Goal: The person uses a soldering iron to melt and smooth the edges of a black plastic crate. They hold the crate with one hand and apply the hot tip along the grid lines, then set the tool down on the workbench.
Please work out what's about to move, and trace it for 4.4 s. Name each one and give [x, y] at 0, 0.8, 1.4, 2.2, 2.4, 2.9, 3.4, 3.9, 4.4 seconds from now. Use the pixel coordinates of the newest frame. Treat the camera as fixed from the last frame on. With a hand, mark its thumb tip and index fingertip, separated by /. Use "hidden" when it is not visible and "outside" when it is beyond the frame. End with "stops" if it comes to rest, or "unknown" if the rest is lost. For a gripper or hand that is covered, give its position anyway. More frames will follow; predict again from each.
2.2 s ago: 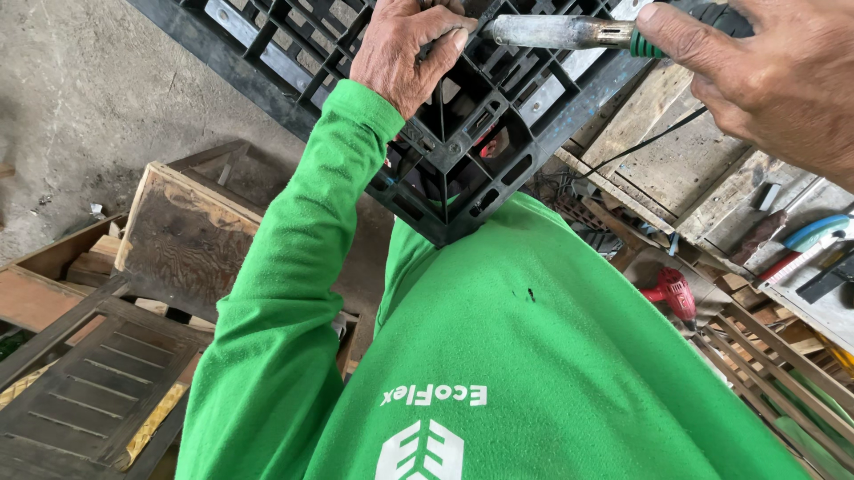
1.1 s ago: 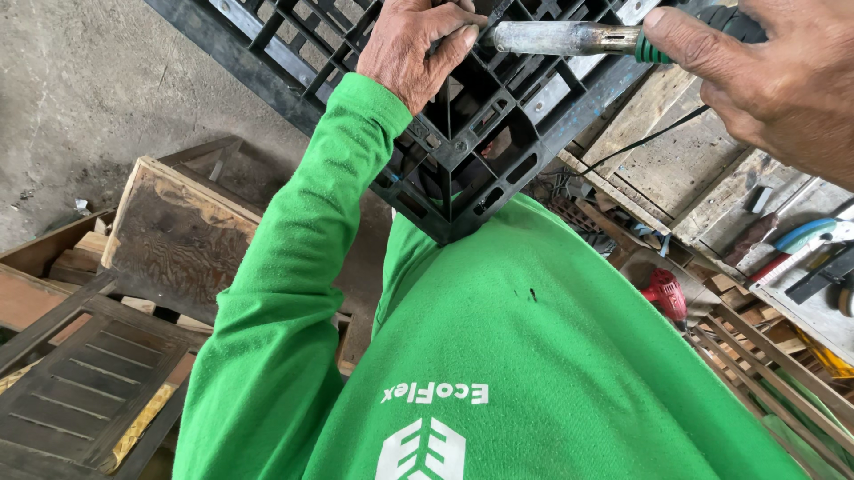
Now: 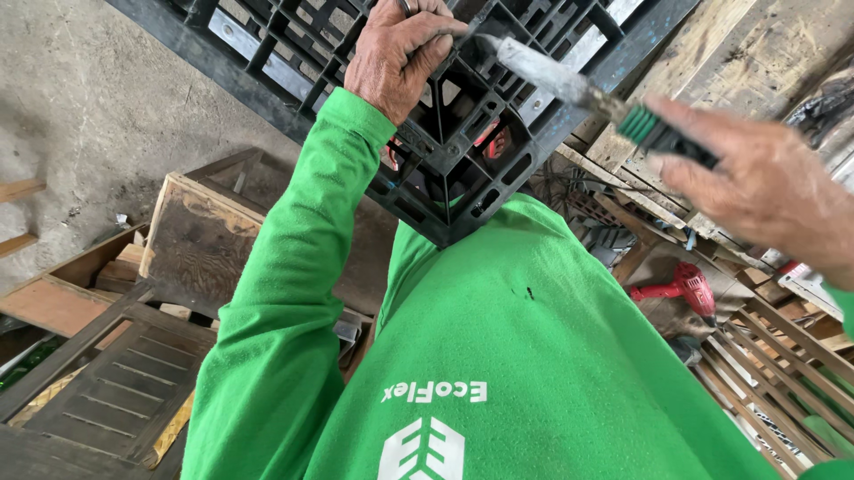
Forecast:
soldering iron with green and black handle: [627, 117] [586, 151] [575, 178] [491, 199] [496, 188] [500, 165] [495, 195] [540, 151] [575, 111]
small black plastic strip: [416, 52] [416, 55] [410, 50] [415, 30] [412, 28] [411, 22] [410, 27] [409, 36] [405, 48]
left hand: [452, 41]/[459, 26] [434, 38]/[463, 26] [424, 37]/[460, 22] [445, 38]/[453, 18] [444, 35]/[453, 15] [444, 31]/[452, 10] [441, 40]/[448, 12] [443, 46]/[448, 13] [444, 54]/[449, 21]
right hand: [655, 173]/[645, 110] [623, 181]/[610, 153] [605, 212]/[600, 183] [531, 225]/[490, 201] [538, 215]/[489, 206] [537, 191]/[503, 240] [513, 224]/[503, 198] [556, 191]/[563, 147] [589, 165]/[593, 101]

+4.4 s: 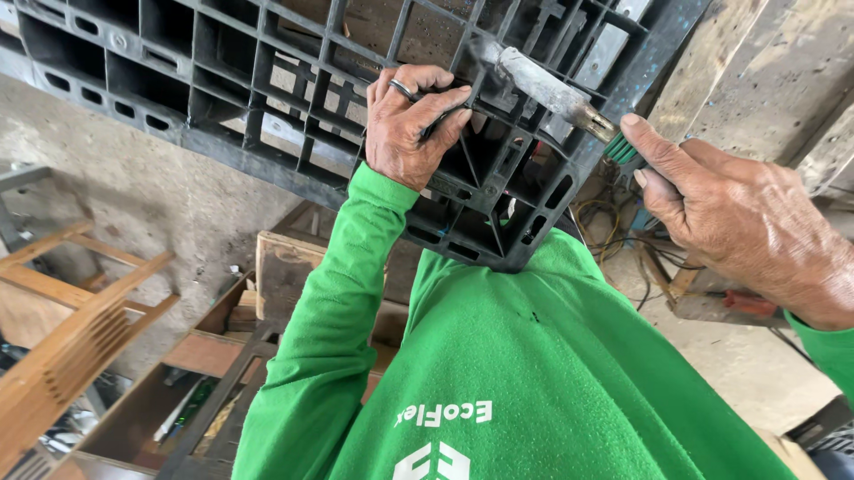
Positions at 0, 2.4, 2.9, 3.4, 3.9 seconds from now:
soldering iron with green and black handle: [614, 140] [564, 38] [570, 60] [594, 46] [624, 64]
right hand: [642, 190]/[632, 125] [584, 125]/[578, 46] [580, 144]/[577, 63] [622, 131]/[612, 48] [643, 121]/[638, 52]

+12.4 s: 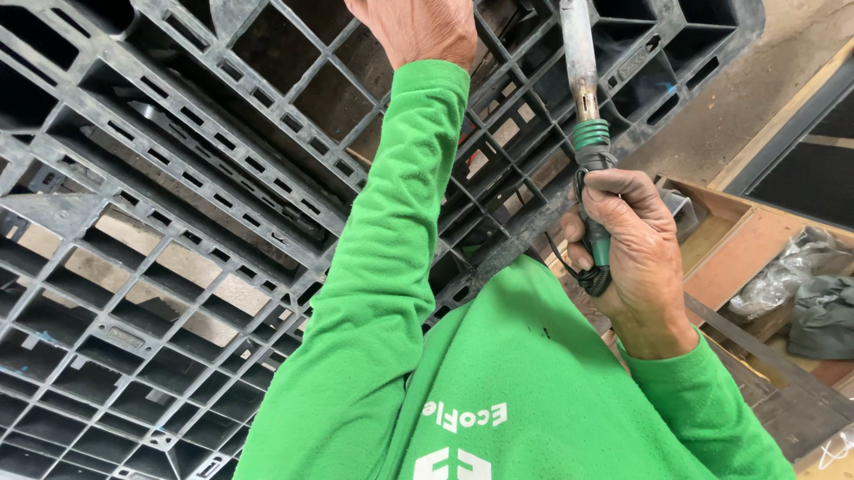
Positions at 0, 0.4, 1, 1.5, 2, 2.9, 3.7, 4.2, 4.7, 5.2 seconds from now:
soldering iron with green and black handle: [590, 131] [575, 135] [490, 246] [491, 284] [510, 283] [500, 273] [504, 292] [501, 288] [507, 285] [506, 278]
small black plastic strip: hidden hidden hidden [604, 164] [600, 161] [562, 130] [565, 127] stops
right hand: [600, 193]/[598, 184] [571, 207]/[560, 182] [547, 301]/[518, 253] [582, 159]/[568, 156] [574, 157]/[565, 151] [529, 130]/[532, 124] [530, 126]/[530, 119] stops

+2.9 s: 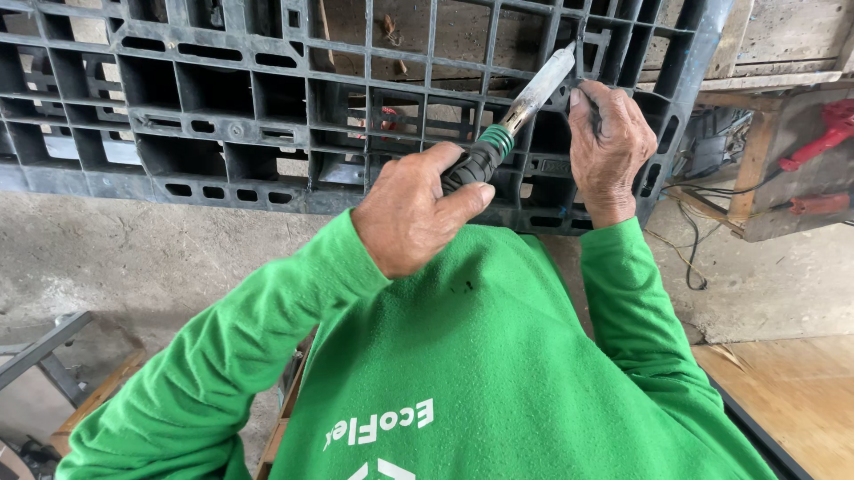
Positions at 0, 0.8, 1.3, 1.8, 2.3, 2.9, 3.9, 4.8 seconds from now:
soldering iron with green and black handle: [499, 136] [493, 149] [495, 142] [504, 144] [507, 139] [510, 133] [505, 127] [509, 115]
left hand: [486, 193]/[465, 195] [476, 202]/[453, 207] [483, 196]/[462, 196] [493, 201]/[465, 210] [501, 195]/[474, 205] [499, 190]/[485, 198] [492, 182]/[466, 197] [498, 166]/[473, 186]

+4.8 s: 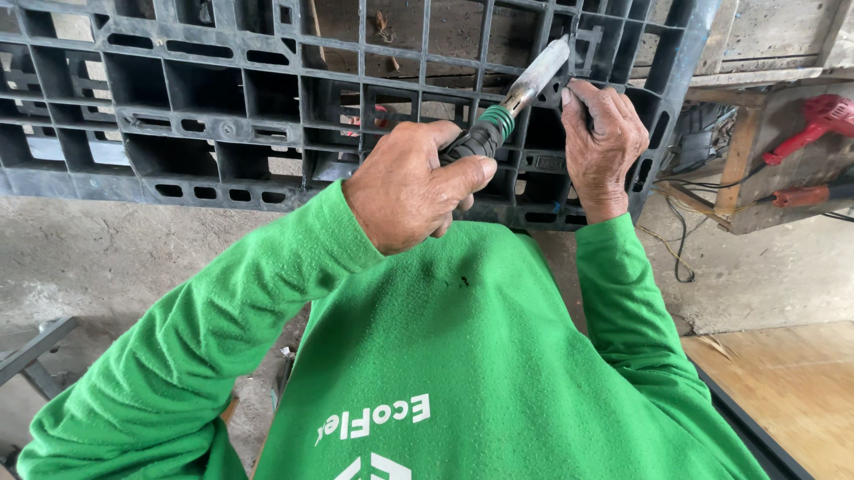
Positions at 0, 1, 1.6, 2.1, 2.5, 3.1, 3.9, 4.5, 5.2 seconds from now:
soldering iron with green and black handle: [499, 119] [443, 150] [610, 272] [848, 199] outside [807, 65] outside [815, 50] [826, 129]
small black plastic strip: [586, 115] [612, 138] [643, 164] [678, 193] [706, 216] [618, 104] [610, 107] [606, 115] [650, 79]
left hand: [490, 169]/[466, 189] [421, 195]/[420, 203] [559, 360]/[571, 237] [776, 473]/[818, 428] [735, 209]/[738, 191] [651, 88]/[621, 69] [637, 80]/[626, 74] [627, 84]/[623, 72] [671, 62]/[664, 46]
right hand: [566, 94]/[574, 86] [591, 120]/[590, 115] [587, 310]/[544, 215] [848, 275]/outside outside [844, 108]/[825, 43] outside outside/[829, 34] outside/[837, 114]

